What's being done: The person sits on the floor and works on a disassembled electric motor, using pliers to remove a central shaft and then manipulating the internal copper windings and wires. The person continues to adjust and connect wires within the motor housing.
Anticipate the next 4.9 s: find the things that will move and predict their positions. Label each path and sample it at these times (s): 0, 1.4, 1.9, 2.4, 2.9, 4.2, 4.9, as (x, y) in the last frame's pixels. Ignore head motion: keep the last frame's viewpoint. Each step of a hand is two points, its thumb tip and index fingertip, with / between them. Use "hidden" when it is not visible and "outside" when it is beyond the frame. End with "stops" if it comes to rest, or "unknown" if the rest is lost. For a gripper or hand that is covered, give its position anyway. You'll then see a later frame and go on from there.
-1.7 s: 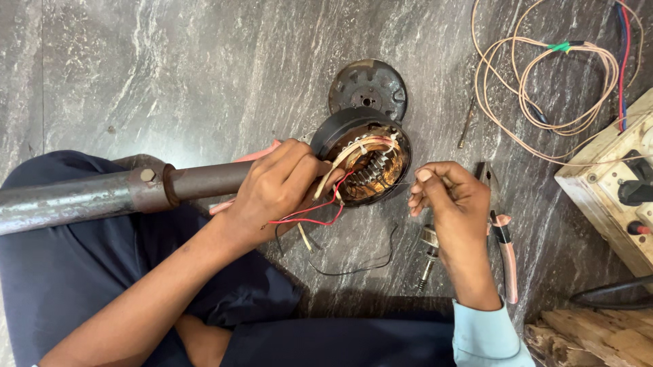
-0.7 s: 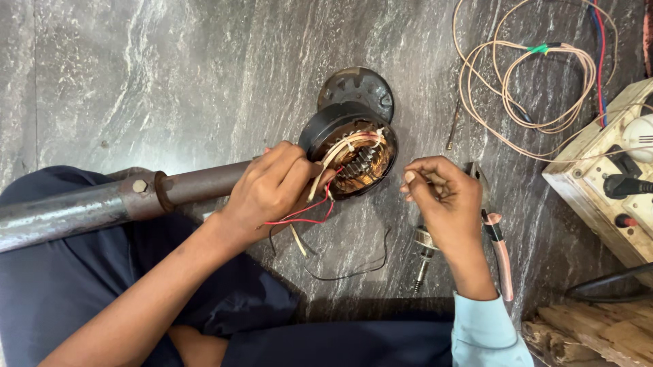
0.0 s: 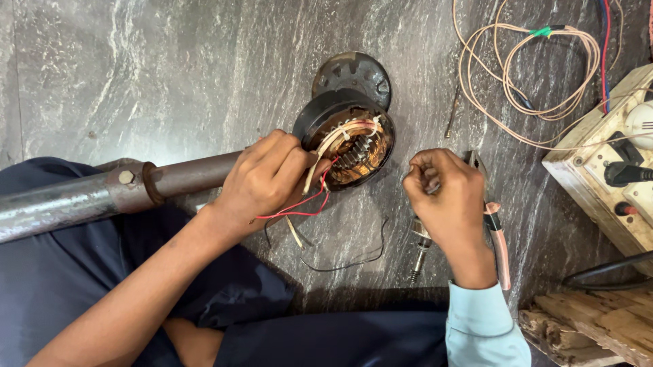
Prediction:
open fan motor with copper windings on a metal pole: (345, 139) (340, 138) (339, 137) (337, 137) (340, 136) (344, 145) (345, 170)
left hand: (327, 168)/(300, 169) (322, 165)/(304, 160) (322, 166)/(302, 160) (318, 164)/(301, 160) (323, 166)/(301, 165) (294, 201)/(280, 178) (328, 308)/(348, 291)
right hand: (416, 173)/(416, 166) (414, 167)/(415, 164) (403, 170)/(399, 154) (401, 167)/(397, 160) (405, 168)/(403, 162) (408, 168)/(408, 161) (416, 168)/(413, 163)

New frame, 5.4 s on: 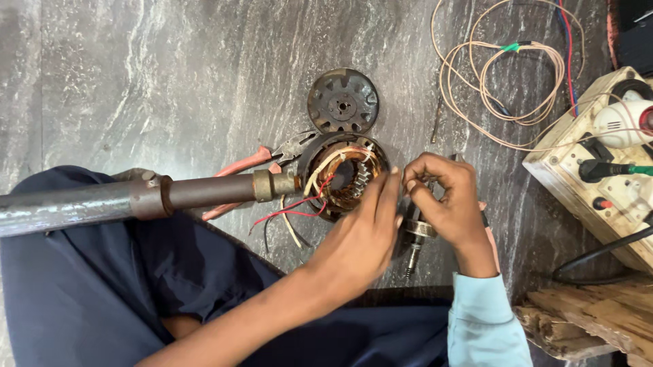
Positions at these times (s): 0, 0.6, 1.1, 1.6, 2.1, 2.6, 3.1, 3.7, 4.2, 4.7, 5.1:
open fan motor with copper windings on a metal pole: (343, 176) (343, 174) (343, 173) (344, 169) (344, 168) (343, 165) (342, 164) stops
left hand: (394, 224)/(390, 175) (389, 189)/(386, 183) (395, 194)/(387, 192) (394, 193)/(385, 187) (391, 193)/(382, 192) (388, 193)/(380, 191) stops
right hand: (411, 182)/(408, 183) (407, 184)/(405, 179) (409, 183)/(407, 179) (414, 176)/(414, 171) (401, 185)/(398, 182) (422, 170)/(418, 164) (395, 188)/(392, 180) (396, 189)/(397, 180) (402, 187)/(402, 180) (395, 194)/(391, 181) (410, 168)/(406, 163)

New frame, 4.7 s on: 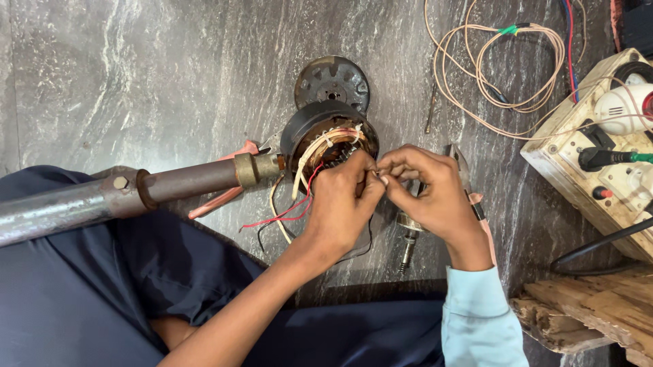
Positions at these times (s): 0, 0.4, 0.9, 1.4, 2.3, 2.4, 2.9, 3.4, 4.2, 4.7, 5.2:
open fan motor with copper windings on a metal pole: (330, 147) (329, 146) (328, 149) (328, 148) (326, 149) (326, 149) (322, 150) (321, 155) (326, 164) (326, 164) (331, 172)
left hand: (379, 176)/(369, 174) (377, 180)/(369, 176) (376, 182)/(367, 176) (375, 181)/(368, 176) (376, 184)/(366, 179) (376, 183)/(367, 178) (375, 187)/(368, 182) (377, 193)/(376, 186) (325, 327)/(347, 321) (292, 149)/(302, 129) (324, 154)/(323, 145)
right hand: (387, 181)/(383, 168) (403, 154)/(399, 149) (376, 151)/(377, 136) (375, 144)/(378, 139) (376, 143)/(374, 134) (377, 144)/(376, 136) (375, 144)/(374, 135) (381, 139)/(382, 140) (355, 133)/(351, 120) (336, 143)/(344, 138) (398, 119)/(403, 126)

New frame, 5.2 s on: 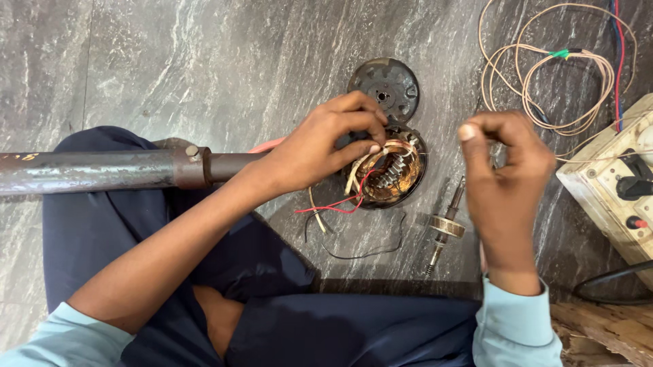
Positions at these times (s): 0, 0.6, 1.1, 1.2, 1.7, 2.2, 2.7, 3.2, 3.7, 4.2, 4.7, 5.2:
open fan motor with copper windings on a metal pole: (384, 166) (382, 166) (383, 166) (384, 166) (385, 164) (379, 171) (375, 175) (371, 178) (372, 186) (376, 184) (377, 177) (384, 151)
left hand: (379, 149)/(379, 140) (373, 126)/(367, 121) (375, 144)/(373, 132) (376, 142)/(371, 132) (370, 127)/(372, 121) (366, 147)/(373, 134) (371, 160)/(374, 147) (371, 160)/(373, 145) (371, 168)/(373, 153) (373, 163)/(368, 146) (312, 191)/(290, 156) (318, 166)/(295, 130)
right hand: (457, 125)/(460, 131) (442, 142)/(436, 139) (423, 159)/(422, 151) (426, 156)/(425, 152) (441, 139)/(437, 136) (379, 162)/(387, 146) (383, 161)/(387, 152) (381, 163)/(391, 156) (392, 159)/(401, 155) (423, 150)/(420, 153) (420, 138)/(396, 135) (434, 116)/(405, 109)

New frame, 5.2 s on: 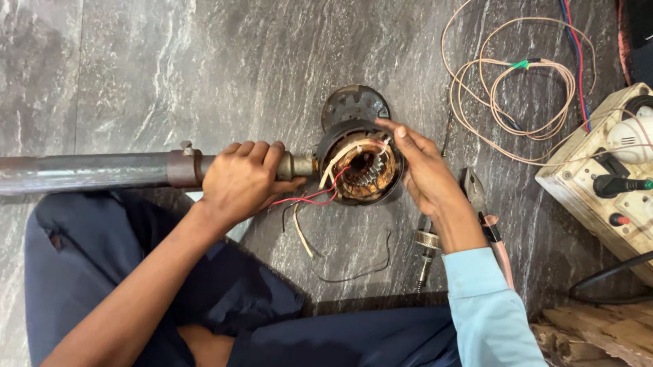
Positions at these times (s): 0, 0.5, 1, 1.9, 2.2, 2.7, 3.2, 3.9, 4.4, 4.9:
open fan motor with copper windings on a metal pole: (360, 163) (361, 185) (360, 190) (361, 188) (362, 187) (354, 184) (357, 184) (359, 187) (362, 188) (368, 191)
thin metal blade: (446, 134) (446, 134) (446, 134) (446, 134) (446, 134) (446, 134) (446, 134) (436, 139) (416, 141) (436, 172)
left hand: (301, 183)/(276, 153) (302, 198)/(275, 169) (300, 201)/(276, 169) (307, 193)/(288, 169) (297, 207)/(277, 195) (373, 221)/(372, 190) (381, 201)/(377, 199) (388, 205)/(389, 199) (401, 232)/(399, 226) (382, 236)/(395, 213)
right hand: (400, 126)/(375, 123) (397, 151)/(383, 154) (407, 174)/(399, 168) (419, 192)/(412, 187) (417, 188)/(409, 181) (403, 184)/(396, 177) (399, 189)/(391, 182) (439, 158)/(441, 150) (418, 159)/(425, 145) (441, 174)/(435, 164)

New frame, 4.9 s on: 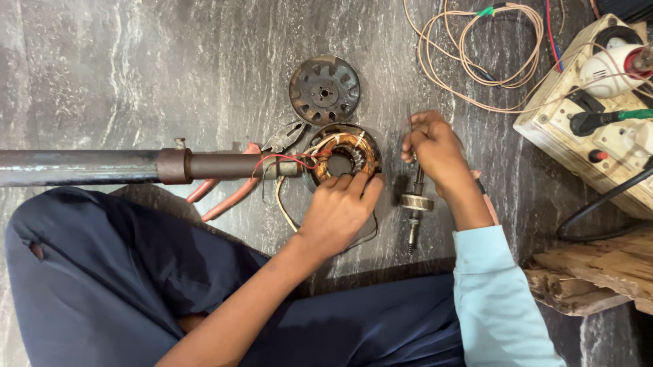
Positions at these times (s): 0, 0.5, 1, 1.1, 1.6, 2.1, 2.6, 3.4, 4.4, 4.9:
metal rotor with shaft: (416, 202) (408, 202) (412, 208) (414, 207) (422, 204) (421, 212) (421, 218) (422, 222) (430, 225) (430, 244)
thin metal blade: (410, 135) (392, 156) (375, 172) (376, 173) (388, 165) (376, 173) (376, 172) (378, 177) hidden hidden
left hand: (364, 204)/(374, 180) (364, 196)/(359, 191) (367, 186)/(361, 189) stops
right hand: (415, 136)/(408, 127) (394, 161)/(386, 162) (377, 179)/(375, 189) (379, 179)/(376, 189) (390, 167)/(387, 175) (378, 180)/(378, 192) (381, 177)/(383, 189) (380, 179)/(381, 190) (391, 176)/(388, 181) (394, 176)/(388, 179)

